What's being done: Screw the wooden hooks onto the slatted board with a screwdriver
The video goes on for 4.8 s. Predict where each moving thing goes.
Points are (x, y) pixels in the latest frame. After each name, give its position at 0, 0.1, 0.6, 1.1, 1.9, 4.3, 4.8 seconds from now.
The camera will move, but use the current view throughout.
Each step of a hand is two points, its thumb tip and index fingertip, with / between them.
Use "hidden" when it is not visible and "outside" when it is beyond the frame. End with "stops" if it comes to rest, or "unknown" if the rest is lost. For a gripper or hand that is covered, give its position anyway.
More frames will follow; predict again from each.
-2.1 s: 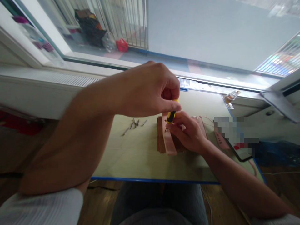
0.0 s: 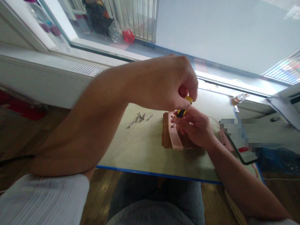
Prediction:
yellow and black screwdriver: (181, 111) (181, 110) (182, 111) (184, 111) (185, 111) (188, 115) (188, 114)
left hand: (189, 105)/(191, 106) (189, 105)/(190, 104) (193, 105)/(183, 105) (189, 102)/(184, 106) (198, 102)/(182, 100) (200, 109)/(188, 104) (202, 107)/(190, 106)
right hand: (173, 120)/(176, 118) (173, 120)/(176, 118) (172, 121)/(178, 119) (176, 121)/(173, 116) (174, 119)/(182, 121) (174, 121)/(181, 124) (177, 123)/(179, 122)

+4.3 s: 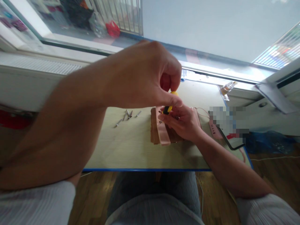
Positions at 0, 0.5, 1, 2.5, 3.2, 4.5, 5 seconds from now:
right hand: (159, 116)/(167, 118) (160, 117)/(164, 116) (160, 117)/(168, 116) (159, 117)/(168, 112) (160, 118)/(170, 116) (160, 117)/(173, 118) (161, 119)/(167, 116)

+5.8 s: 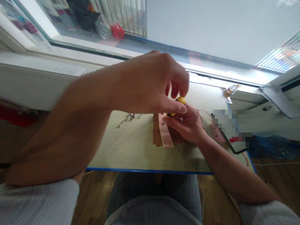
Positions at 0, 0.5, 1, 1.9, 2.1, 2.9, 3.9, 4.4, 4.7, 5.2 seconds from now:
left hand: (182, 105)/(178, 101) (177, 102)/(175, 102) (176, 103)/(178, 102) (179, 101)/(175, 100) (178, 101)/(177, 103) (182, 102)/(175, 103) (185, 108)/(177, 104) (184, 104)/(176, 103) (178, 101)/(176, 104) (177, 102)/(181, 104)
right hand: (163, 119)/(175, 120) (163, 120)/(168, 116) (164, 118)/(169, 118) (166, 117)/(168, 118) (165, 117)/(169, 119) (161, 119)/(174, 118) (164, 119)/(172, 120) (161, 120)/(170, 118) (164, 118)/(168, 119) (164, 119)/(168, 118)

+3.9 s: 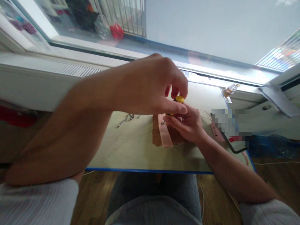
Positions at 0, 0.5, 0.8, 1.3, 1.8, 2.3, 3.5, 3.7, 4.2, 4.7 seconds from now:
left hand: (185, 108)/(177, 104) (184, 104)/(176, 103) (178, 101)/(175, 104) (177, 102)/(181, 104) (183, 103)/(177, 101) (178, 101)/(179, 107) (185, 104)/(177, 102) (182, 102)/(176, 103) (174, 99)/(176, 105) (180, 102)/(178, 104)

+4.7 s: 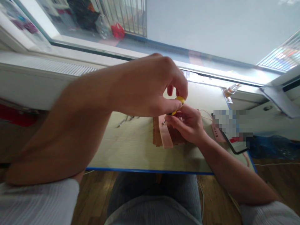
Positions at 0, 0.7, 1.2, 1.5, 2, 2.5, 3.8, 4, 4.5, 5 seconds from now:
left hand: (181, 102)/(178, 105) (178, 102)/(175, 106) (179, 101)/(177, 106) (182, 104)/(181, 109) (186, 104)/(176, 104) (176, 100)/(176, 106) (178, 101)/(172, 102) (176, 100)/(173, 103) (178, 102)/(176, 108) (181, 101)/(172, 101)

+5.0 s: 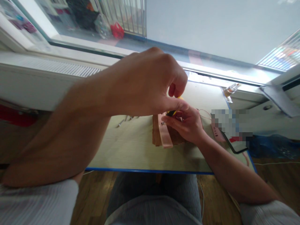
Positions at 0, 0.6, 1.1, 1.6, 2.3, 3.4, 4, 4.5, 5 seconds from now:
yellow and black screwdriver: (173, 111) (173, 109) (176, 103) (175, 108) (177, 104) (177, 103) (173, 110) (173, 110) (173, 108)
left hand: (181, 101)/(171, 101) (176, 98)/(174, 102) (185, 102)/(175, 105) (180, 101)/(173, 104) (190, 104)/(177, 103) (178, 101)/(172, 105) (178, 100)/(171, 102) (175, 99)/(171, 107) (175, 99)/(169, 109)

